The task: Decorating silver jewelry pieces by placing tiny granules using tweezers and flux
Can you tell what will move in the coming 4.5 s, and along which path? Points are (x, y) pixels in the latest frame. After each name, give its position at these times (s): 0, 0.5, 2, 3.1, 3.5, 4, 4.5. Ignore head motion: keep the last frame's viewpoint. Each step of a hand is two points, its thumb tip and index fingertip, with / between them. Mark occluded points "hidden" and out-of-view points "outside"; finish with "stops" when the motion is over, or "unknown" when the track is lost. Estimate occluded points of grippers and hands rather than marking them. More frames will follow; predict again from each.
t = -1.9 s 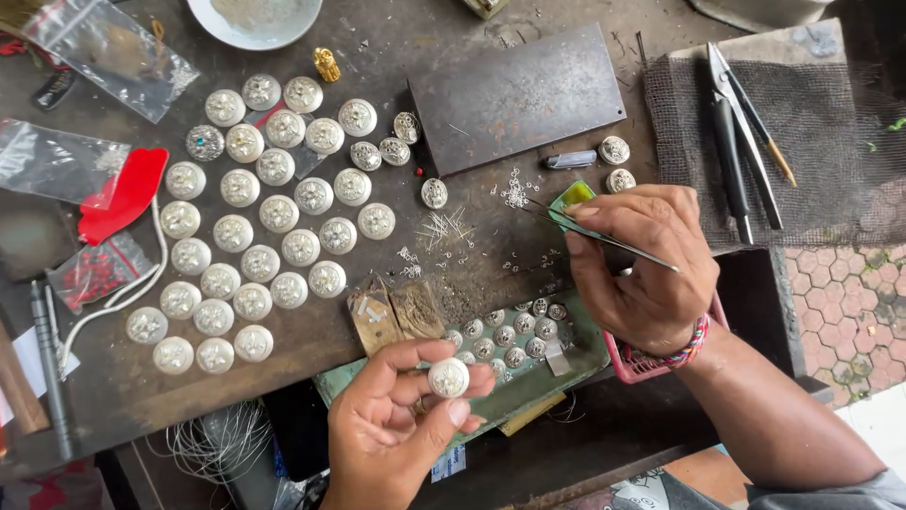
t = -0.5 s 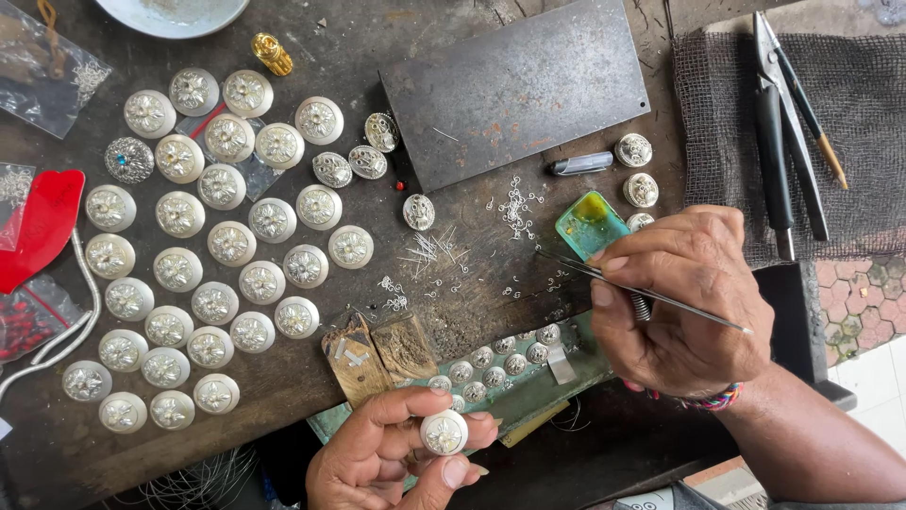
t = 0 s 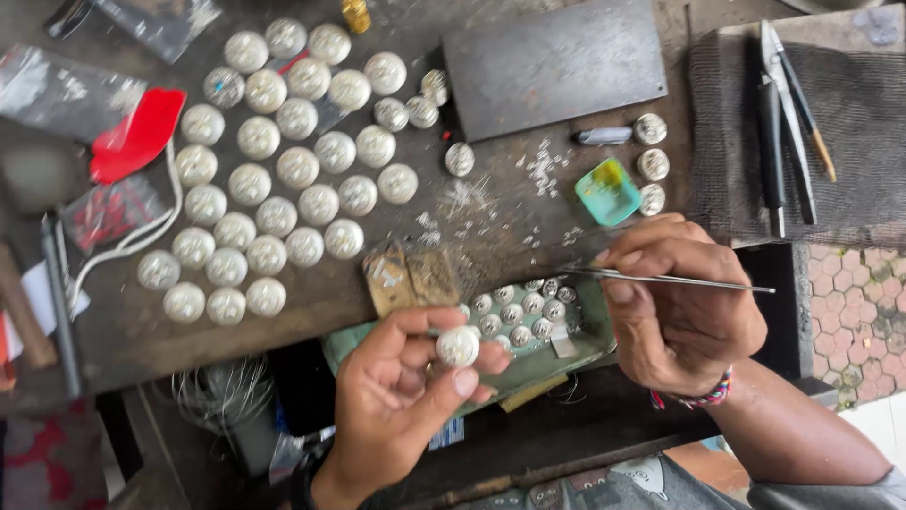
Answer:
ornate round silver dome piece: (457, 346) (433, 354) (437, 349) (451, 352) stops
steel tweezers: (665, 279) (571, 358) (557, 357) (563, 328) (561, 337) stops
left hand: (473, 375)/(463, 324) (448, 383)/(436, 329) (457, 374)/(431, 332) (467, 379)/(450, 332) stops
right hand: (620, 278)/(642, 270) (551, 370)/(565, 352) (531, 364)/(552, 345) (544, 338)/(557, 321) (540, 348)/(557, 324) stops

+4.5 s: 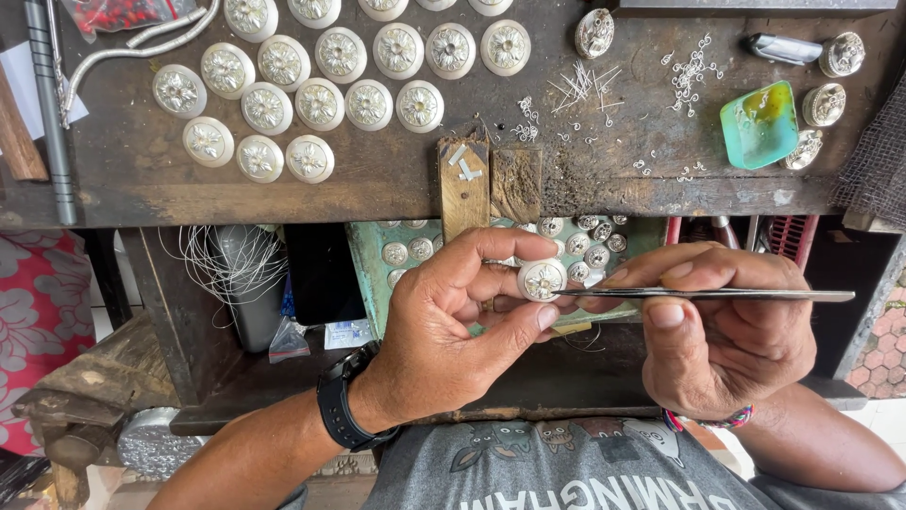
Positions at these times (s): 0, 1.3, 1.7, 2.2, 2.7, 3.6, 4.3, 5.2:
ornate round silver dome piece: (542, 279) (542, 277) (545, 281) (538, 275) (536, 269) (530, 269) (521, 262) (514, 250)
steel tweezers: (701, 293) (708, 300) (719, 307) (771, 247) (658, 124) (644, 122) (774, 263) (639, 131)
left hand: (551, 313)/(549, 255) (551, 312)/(550, 254) (557, 316)/(555, 256) (548, 312)/(551, 249) (545, 299)/(546, 246) (541, 302)/(541, 244) (543, 300)/(530, 238) (532, 279)/(522, 228)
right hand: (665, 298)/(693, 275) (666, 305)/(694, 284) (682, 317)/(710, 286) (699, 237)/(736, 220) (609, 121)/(660, 128) (604, 113)/(614, 101) (710, 243)/(805, 279) (591, 122)/(600, 105)

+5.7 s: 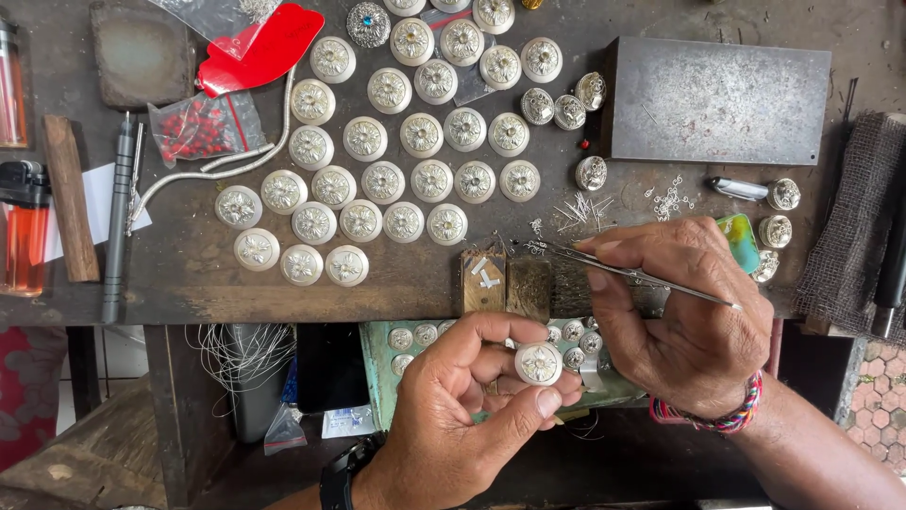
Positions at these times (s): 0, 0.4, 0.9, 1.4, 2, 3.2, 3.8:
steel tweezers: (634, 273) (628, 270) (686, 299) (695, 471) (696, 459) (710, 418) (743, 420)
right hand: (599, 264)/(608, 254) (597, 260)/(603, 252) (643, 294)/(718, 327) (651, 440)/(675, 446) (652, 442)/(671, 442) (664, 419)/(685, 398) (705, 421)/(734, 406)

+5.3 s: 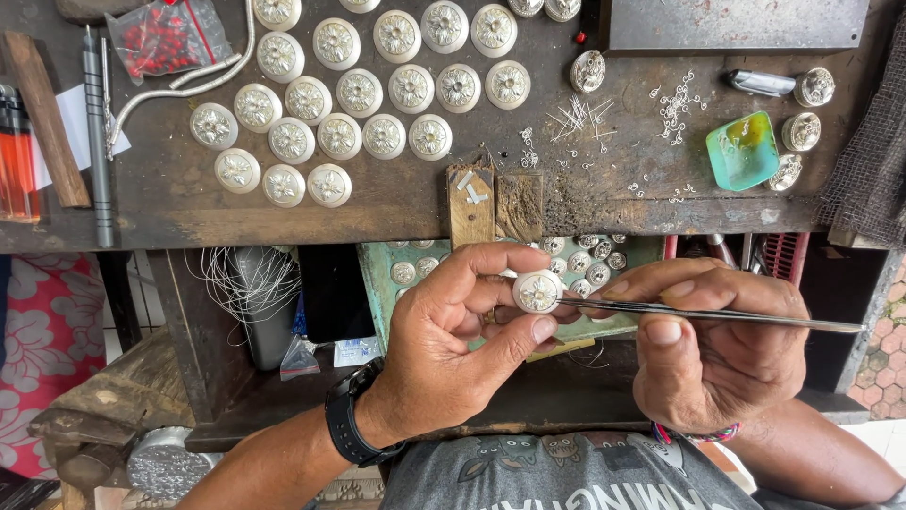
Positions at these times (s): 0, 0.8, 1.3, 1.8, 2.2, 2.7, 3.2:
ornate round silver dome piece: (537, 290) (538, 286) (538, 287) (537, 287) (537, 288) (512, 288) (509, 293)
steel tweezers: (711, 315) (698, 318) (698, 317) (697, 317) (723, 331) (728, 409) outside
left hand: (548, 323)/(540, 263) (544, 321)/(547, 250) (543, 320)/(546, 252) (542, 322)/(545, 254) (545, 321)/(545, 254) (521, 324)/(524, 250) (528, 329)/(522, 259)
right hand: (665, 321)/(703, 301) (652, 323)/(685, 303) (651, 320)/(677, 302) (649, 321)/(683, 301) (673, 331)/(706, 313) (681, 379)/(696, 375) (887, 420)/outside

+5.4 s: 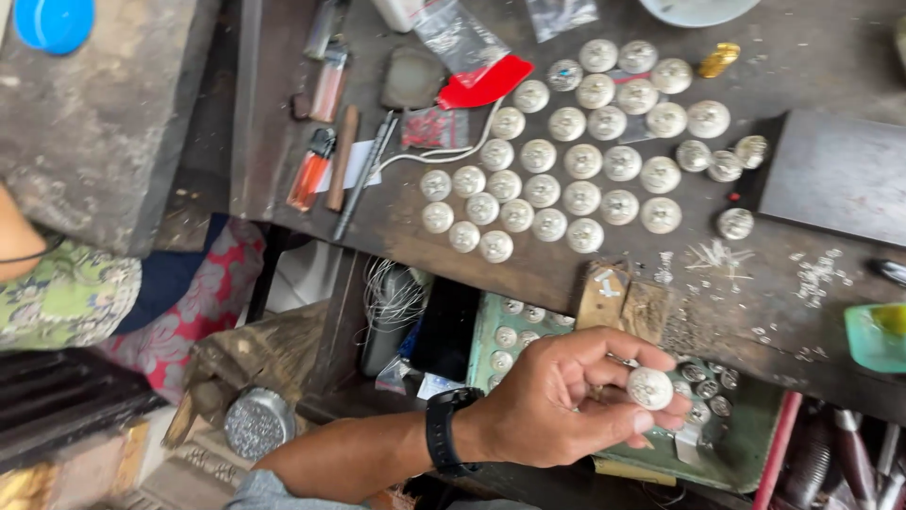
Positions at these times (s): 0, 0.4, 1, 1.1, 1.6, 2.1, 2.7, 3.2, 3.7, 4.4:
ornate round silver dome piece: (650, 388) (670, 388) (648, 393) (646, 394) (655, 392) (668, 385) (646, 383) stops
left hand: (650, 423)/(672, 372) (674, 417)/(688, 371) (657, 424)/(663, 375) (655, 424)/(658, 374) (660, 424)/(670, 374) (675, 416)/(677, 368) (647, 414)/(669, 359) stops

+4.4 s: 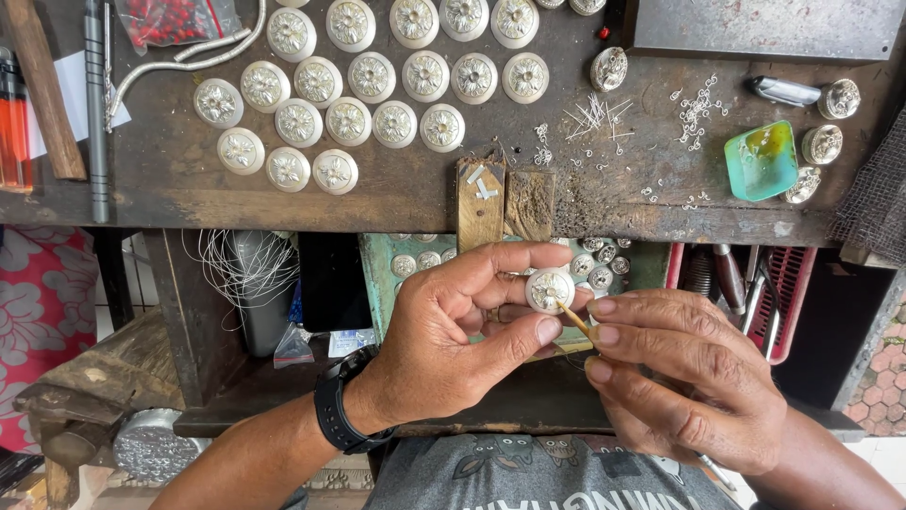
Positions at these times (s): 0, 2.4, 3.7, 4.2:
ornate round silver dome piece: (549, 290) (568, 280) (556, 283) (547, 263)
steel tweezers: hidden hidden (726, 195) (783, 254)
thin black brush with yellow tip: (655, 404) outside hidden hidden
left hand: (554, 327)/(568, 256) (576, 314)/(577, 254) (566, 317)/(565, 261) (552, 293)/(560, 236)
right hand: (594, 380)/(599, 374) outside (663, 202)/(686, 185) (696, 245)/(717, 250)

